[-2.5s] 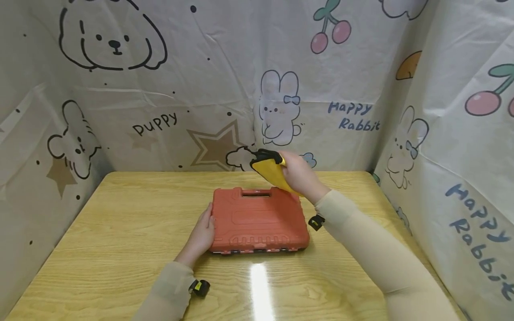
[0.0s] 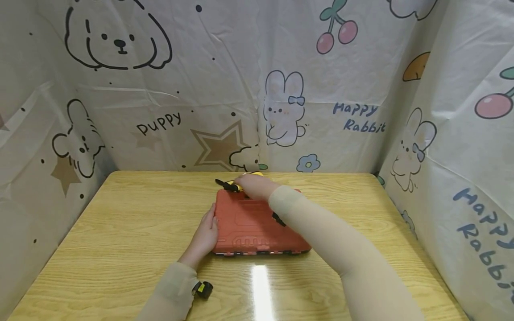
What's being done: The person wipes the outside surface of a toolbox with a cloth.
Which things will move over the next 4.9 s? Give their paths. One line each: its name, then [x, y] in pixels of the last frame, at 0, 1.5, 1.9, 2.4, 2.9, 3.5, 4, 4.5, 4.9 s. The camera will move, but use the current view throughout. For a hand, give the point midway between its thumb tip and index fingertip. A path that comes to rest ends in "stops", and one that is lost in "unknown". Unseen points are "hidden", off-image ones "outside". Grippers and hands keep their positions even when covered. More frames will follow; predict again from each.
yellow cloth with black trim: [238, 185] [258, 184] [262, 183] [272, 183] [280, 184] [289, 184] [297, 185] [307, 189] [315, 201]
right hand: [234, 188] [256, 190] [262, 188] [268, 187] [278, 186] [286, 186] [292, 186] [299, 194] [301, 196]

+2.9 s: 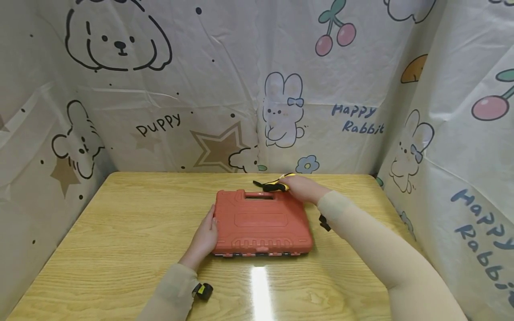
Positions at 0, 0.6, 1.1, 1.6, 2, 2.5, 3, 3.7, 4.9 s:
yellow cloth with black trim: [279, 185] [289, 185] [296, 186] [306, 190] [314, 202] [317, 214] [321, 225] [326, 238] [329, 247]
right hand: [277, 187] [286, 187] [291, 188] [298, 195] [300, 197] [302, 206] [306, 219] [311, 235] [313, 245]

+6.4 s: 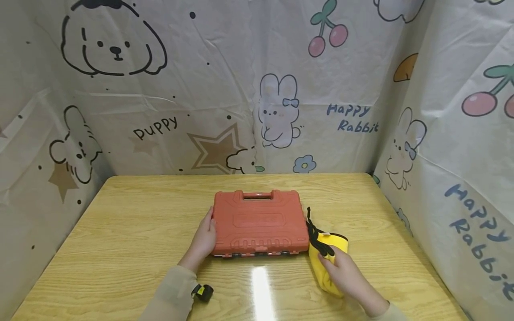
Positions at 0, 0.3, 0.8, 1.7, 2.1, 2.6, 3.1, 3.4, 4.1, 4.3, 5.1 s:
yellow cloth with black trim: [327, 257] [326, 261] [323, 267] [312, 277] [304, 282] [292, 285] [279, 285] [267, 288] [251, 289] [248, 289] [240, 288]
right hand: [310, 248] [308, 247] [302, 250] [290, 255] [282, 257] [271, 258] [259, 263] [248, 264] [230, 267] [227, 267] [220, 268]

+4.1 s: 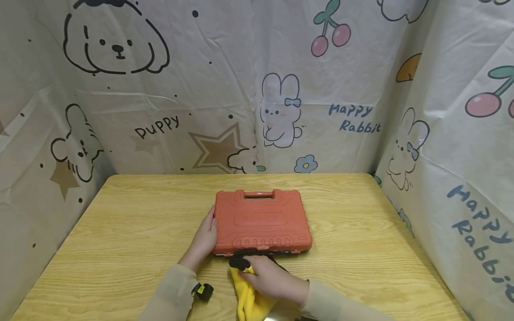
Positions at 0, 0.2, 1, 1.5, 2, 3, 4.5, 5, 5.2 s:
yellow cloth with black trim: [252, 289] [249, 289] [241, 288] [237, 288] [237, 288] [255, 277] [257, 236] stops
right hand: [231, 266] [228, 266] [221, 268] [218, 267] [217, 268] [239, 251] [265, 210] stops

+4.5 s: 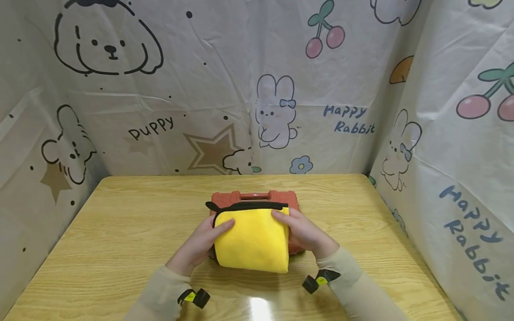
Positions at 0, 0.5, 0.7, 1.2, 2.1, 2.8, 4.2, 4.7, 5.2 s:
yellow cloth with black trim: [252, 237] [250, 236] [248, 236] [222, 228] [186, 219] [174, 208] [192, 210] [190, 220] [188, 228]
left hand: [232, 217] [232, 213] [231, 212] [209, 202] [173, 193] [172, 193] [201, 191] [200, 200] [199, 210]
right hand: [260, 211] [263, 211] [263, 211] [286, 193] [290, 197] unknown

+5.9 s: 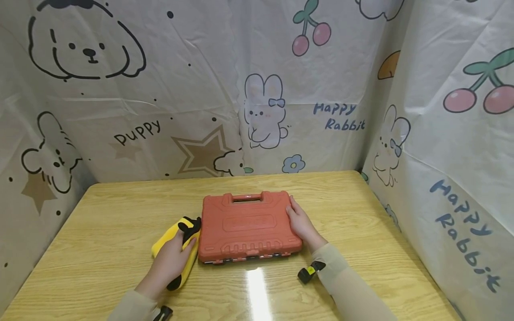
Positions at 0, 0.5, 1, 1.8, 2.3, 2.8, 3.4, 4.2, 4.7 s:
yellow cloth with black trim: [177, 249] [175, 255] [174, 260] [173, 266] [172, 269] [172, 270] [171, 271] [164, 254] [174, 240]
left hand: [188, 230] [190, 237] [190, 241] [191, 249] [192, 254] [192, 255] [186, 250] [164, 235] [166, 221]

